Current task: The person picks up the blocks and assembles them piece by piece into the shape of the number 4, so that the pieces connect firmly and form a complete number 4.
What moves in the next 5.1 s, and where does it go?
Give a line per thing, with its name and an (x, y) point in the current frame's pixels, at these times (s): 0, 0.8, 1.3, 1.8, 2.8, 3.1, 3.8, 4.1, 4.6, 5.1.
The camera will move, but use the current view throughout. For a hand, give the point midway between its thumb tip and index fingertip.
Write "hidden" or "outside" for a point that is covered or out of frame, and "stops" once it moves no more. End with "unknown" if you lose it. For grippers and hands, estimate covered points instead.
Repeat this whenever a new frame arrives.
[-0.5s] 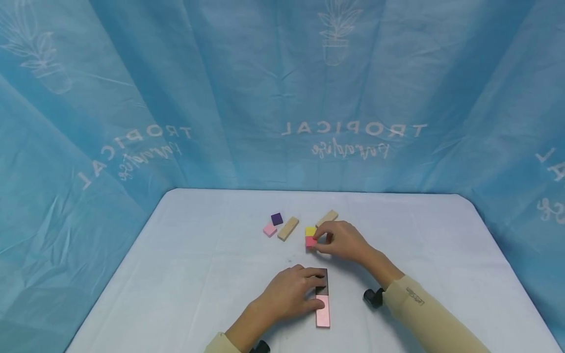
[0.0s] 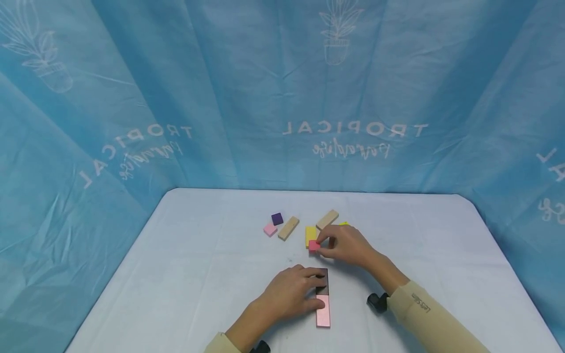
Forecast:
small coral-pink square block: (314, 246) (320, 255) (320, 258) stops
right hand: (311, 247) (315, 256) (314, 258) (314, 260) (316, 262) stops

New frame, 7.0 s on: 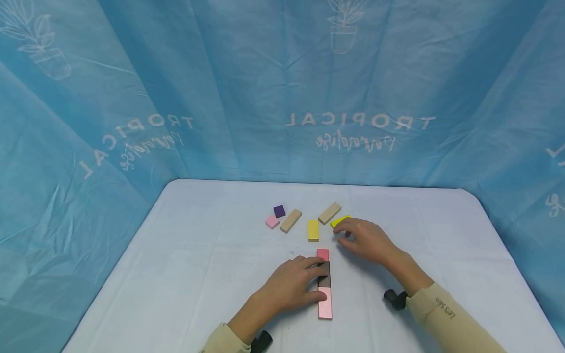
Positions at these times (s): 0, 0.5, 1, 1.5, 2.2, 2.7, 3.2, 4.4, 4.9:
yellow rectangular block: (340, 221) (340, 221) (340, 221) (342, 225) (342, 224) (342, 224) (342, 223) (344, 232) (343, 239)
right hand: (329, 237) (334, 228) (333, 230) (334, 228) (334, 225) (334, 223) (335, 223) (335, 233) (335, 240)

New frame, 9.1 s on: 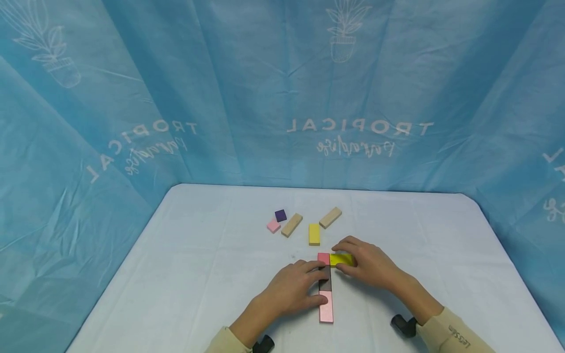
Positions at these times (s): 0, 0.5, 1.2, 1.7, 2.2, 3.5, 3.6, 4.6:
left hand: (322, 287) (323, 286) (321, 286) (321, 287) (322, 287) (312, 261) (311, 258) (303, 240)
right hand: (327, 259) (323, 271) (320, 283) stops

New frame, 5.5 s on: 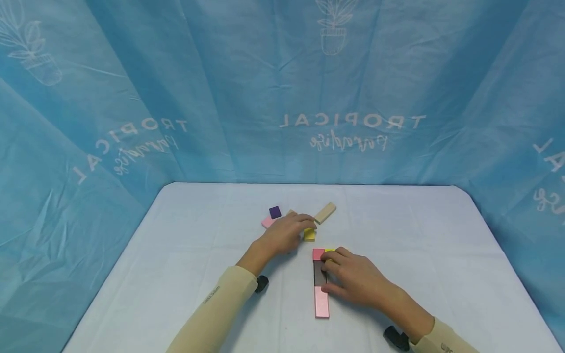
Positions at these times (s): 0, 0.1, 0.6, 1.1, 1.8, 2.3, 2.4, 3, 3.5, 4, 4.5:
yellow rectangular block: (310, 232) (310, 232) (311, 233) (311, 233) (311, 234) (311, 233) (311, 233) (308, 236) (303, 239) (299, 245) (298, 252)
left hand: (301, 231) (302, 232) (305, 234) (306, 233) (306, 232) (306, 232) (306, 232) (306, 236) (301, 240) (297, 246) (296, 253)

